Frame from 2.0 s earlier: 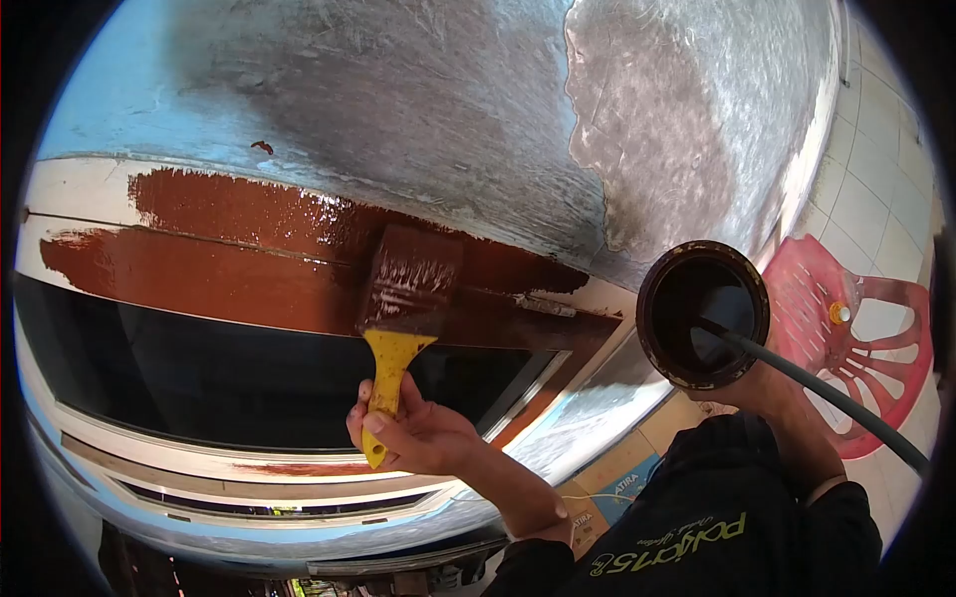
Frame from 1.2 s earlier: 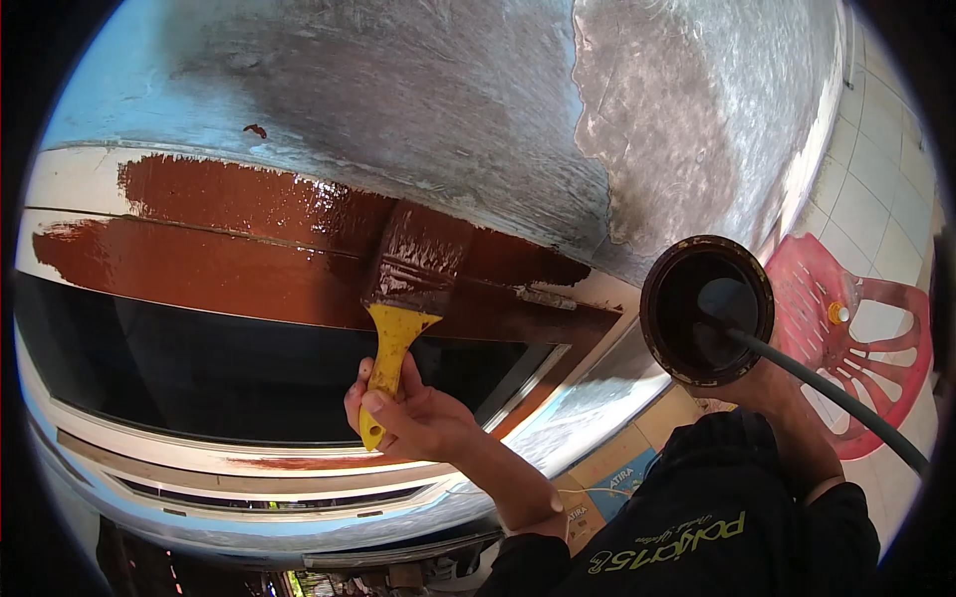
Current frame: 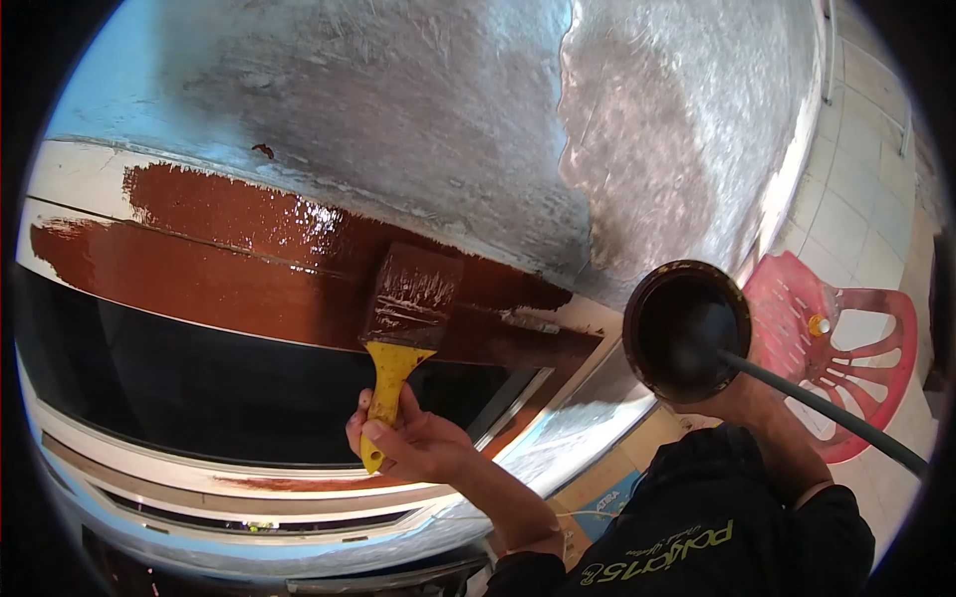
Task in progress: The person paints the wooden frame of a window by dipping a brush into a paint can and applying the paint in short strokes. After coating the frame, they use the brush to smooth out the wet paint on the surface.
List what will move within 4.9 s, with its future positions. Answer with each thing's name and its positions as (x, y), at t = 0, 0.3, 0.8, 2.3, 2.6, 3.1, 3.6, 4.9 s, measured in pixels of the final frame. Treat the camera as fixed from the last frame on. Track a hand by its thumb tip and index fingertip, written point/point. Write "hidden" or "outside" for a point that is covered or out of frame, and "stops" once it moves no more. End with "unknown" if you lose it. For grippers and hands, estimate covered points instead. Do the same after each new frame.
yellow-handled paintbrush: (400, 349) (401, 360) (408, 393) (418, 378) (423, 383) (425, 370) (413, 348) (381, 353)
open paint can with stirring rod: (687, 331) (691, 333) (698, 370) (737, 359) (726, 352) (736, 349) (737, 342) (730, 338)
left hand: (364, 431)/(355, 404) (361, 435)/(361, 409) (362, 468)/(367, 441) (369, 466)/(376, 431) (378, 461)/(368, 436) (391, 450)/(378, 427) (387, 428)/(376, 409) (360, 438)/(349, 417)
right hand: (668, 403)/(672, 353) (678, 402)/(723, 282) (672, 433)/(731, 323) (717, 427)/(778, 315) (701, 421)/(730, 341) (710, 409)/(727, 362) (713, 402)/(729, 361) (710, 398)/(726, 355)

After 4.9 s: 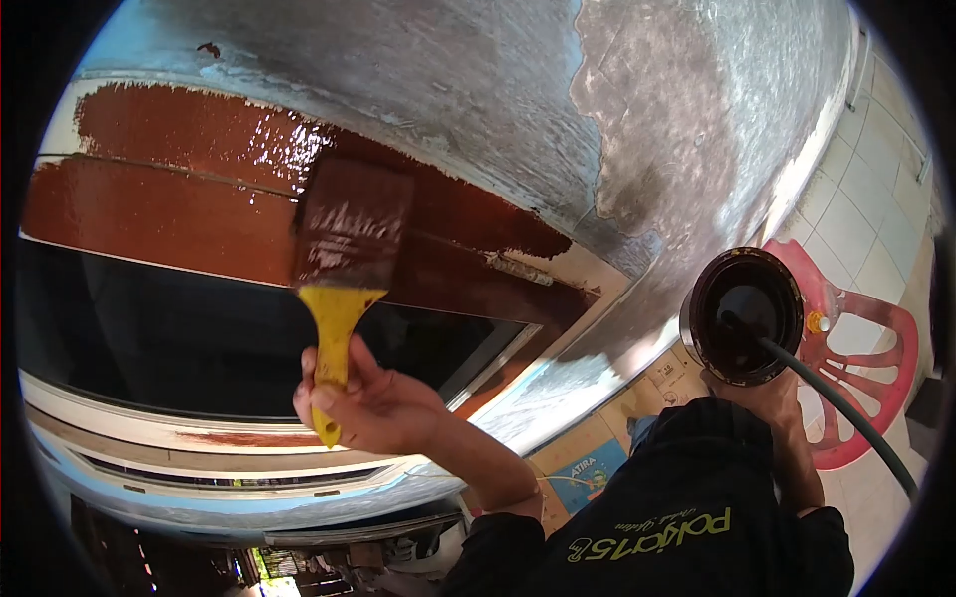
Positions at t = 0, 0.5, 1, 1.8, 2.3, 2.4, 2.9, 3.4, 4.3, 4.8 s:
yellow-handled paintbrush: (342, 294) (349, 305) (363, 292) (342, 303) (346, 294) (353, 286) (346, 296) (359, 295) (383, 297) (383, 311)
open paint can with stirring rod: (742, 316) (739, 323) (743, 327) (773, 328) (773, 325) (770, 323) (778, 319) (793, 319) (774, 313) (768, 316)
left hand: (311, 396)/(303, 369) (319, 404)/(307, 381) (326, 387)/(319, 359) (329, 402)/(327, 360) (323, 394)/(327, 347) (332, 385)/(334, 346) (332, 391)/(333, 350) (340, 385)/(340, 351) (337, 387)/(331, 363) (341, 402)/(338, 369)
right hand: (714, 380)/(736, 335) (709, 382)/(736, 331) (710, 393)/(739, 336) (730, 395)/(745, 361) (732, 387)/(750, 350) (732, 385)/(750, 346) (740, 381)/(759, 344) (746, 383)/(772, 333) (738, 370)/(766, 322) (732, 373)/(760, 321)

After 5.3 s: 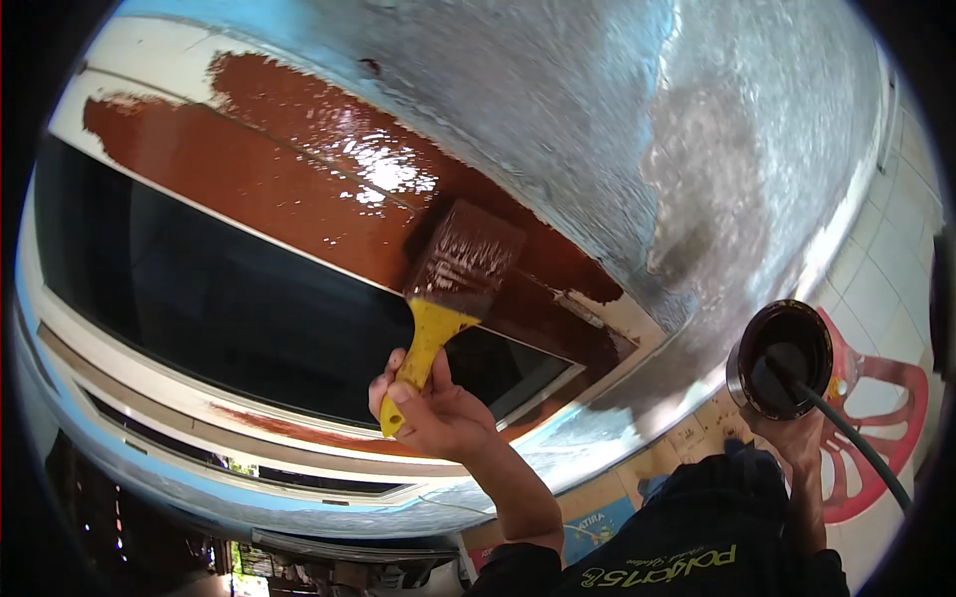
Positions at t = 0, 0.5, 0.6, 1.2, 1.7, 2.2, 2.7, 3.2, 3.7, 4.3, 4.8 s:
yellow-handled paintbrush: (442, 312) (364, 260) (364, 258) (364, 245) (364, 260) (360, 251) (364, 240) (348, 265) (337, 270) (337, 262) (308, 235)
left hand: (389, 394)/(385, 366) (313, 361)/(310, 326) (311, 356)/(310, 322) (301, 340)/(304, 299) (296, 346)/(302, 307) (295, 337)/(297, 300) (290, 329)/(295, 291) (287, 356)/(287, 319) (280, 360)/(280, 322) (278, 357)/(276, 328) (249, 339)/(250, 300)

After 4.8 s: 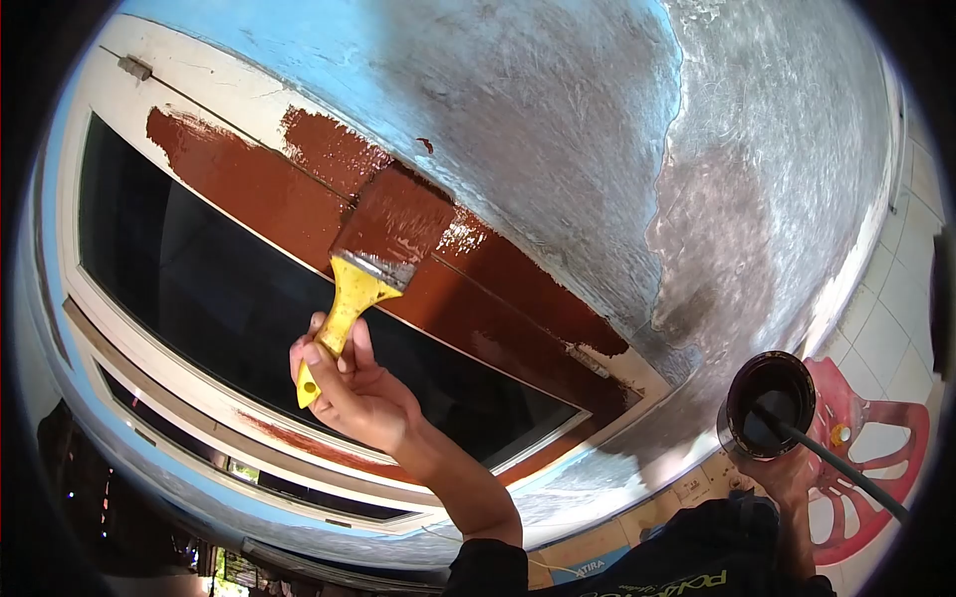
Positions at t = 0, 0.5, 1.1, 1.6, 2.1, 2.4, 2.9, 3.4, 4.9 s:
yellow-handled paintbrush: (364, 279) (341, 276) (323, 285) (321, 268) (308, 260) (292, 259) (270, 258) (266, 238) (242, 224)
left hand: (306, 357)/(308, 325) (289, 356)/(292, 324) (278, 362)/(283, 333) (271, 348)/(277, 319) (265, 348)/(270, 316) (254, 347)/(260, 315) (238, 342)/(241, 309) (226, 332)/(231, 298) (204, 309)/(214, 280)
right hand: (735, 457)/(765, 408) (734, 455)/(764, 404) (732, 458)/(763, 406) (733, 462)/(762, 409) (736, 456)/(766, 406) (738, 459)/(769, 408) (732, 455)/(762, 402) (732, 454)/(766, 399) (735, 456)/(793, 378)

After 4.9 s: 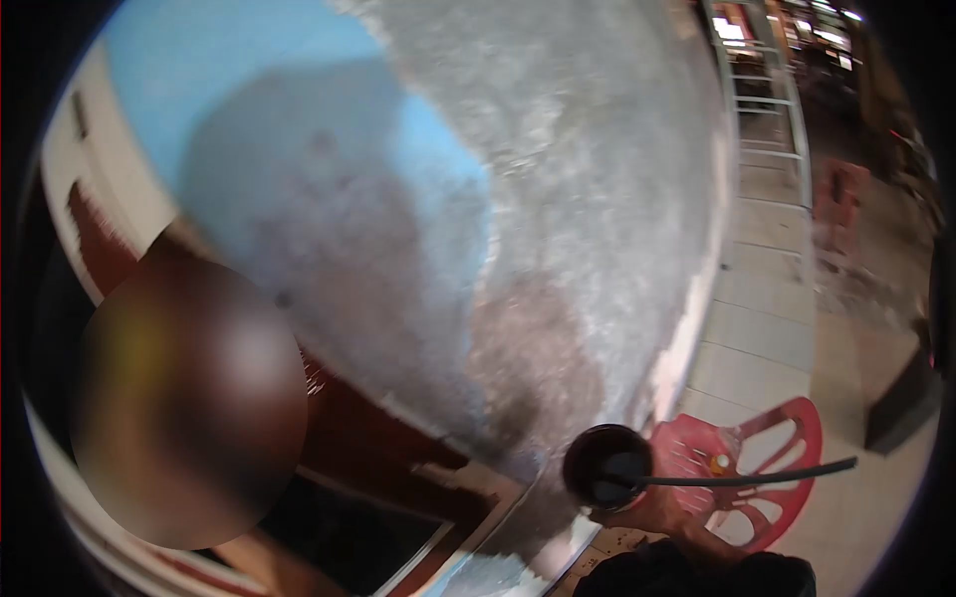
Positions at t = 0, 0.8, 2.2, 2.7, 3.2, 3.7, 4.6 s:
yellow-handled paintbrush: (137, 343) (123, 326) (102, 323) (102, 334) (98, 320) (89, 337) (101, 334)
open paint can with stirring rod: (608, 469) (601, 479) (597, 480) (596, 483) stops
left hand: (107, 417)/(111, 391) (89, 394)/(92, 372) (72, 390)/(74, 371) (73, 399)/(73, 383) (67, 389)/(69, 373) (63, 406)/(63, 390) (69, 396)/(70, 380)
right hand: (597, 516)/(626, 441) (592, 524)/(610, 470) (592, 530)/(612, 463) (588, 531)/(610, 462) (590, 528)/(607, 461) (586, 527)/(605, 459) (583, 532)/(603, 465)

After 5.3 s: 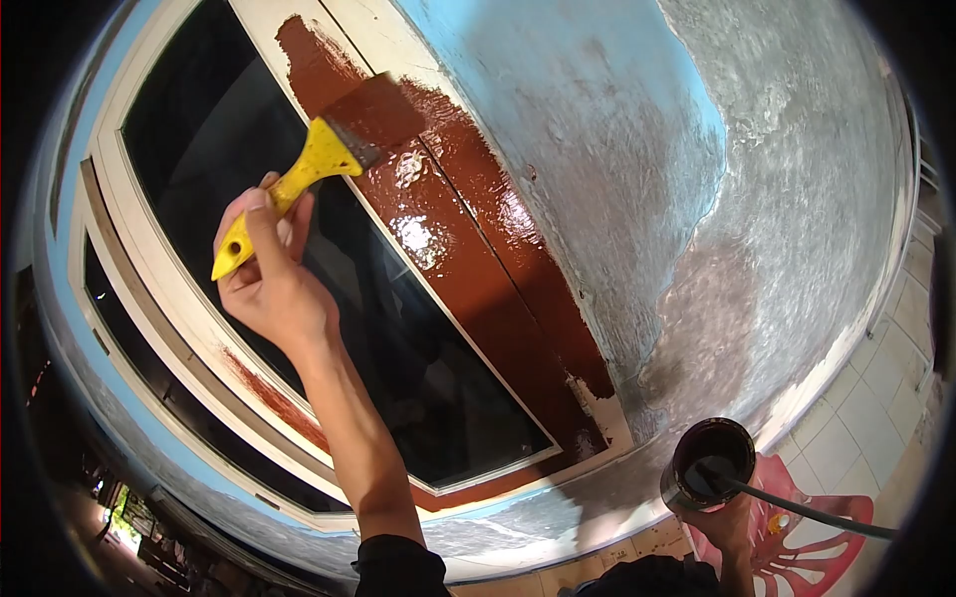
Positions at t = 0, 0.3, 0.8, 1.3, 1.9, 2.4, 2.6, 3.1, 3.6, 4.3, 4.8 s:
yellow-handled paintbrush: (329, 152) (320, 153) (331, 149) (323, 151) (316, 153) (310, 125) (308, 124) (291, 120) (292, 106) (286, 79) (273, 77)
left hand: (254, 198)/(259, 187) (248, 202)/(255, 189) (251, 194)/(254, 185) (247, 197)/(249, 188) (244, 202)/(250, 188) (236, 172)/(241, 160) (239, 167)/(243, 156) (221, 170)/(228, 159) (222, 148)/(226, 140) (218, 109)/(222, 108) (202, 107)/(209, 102)

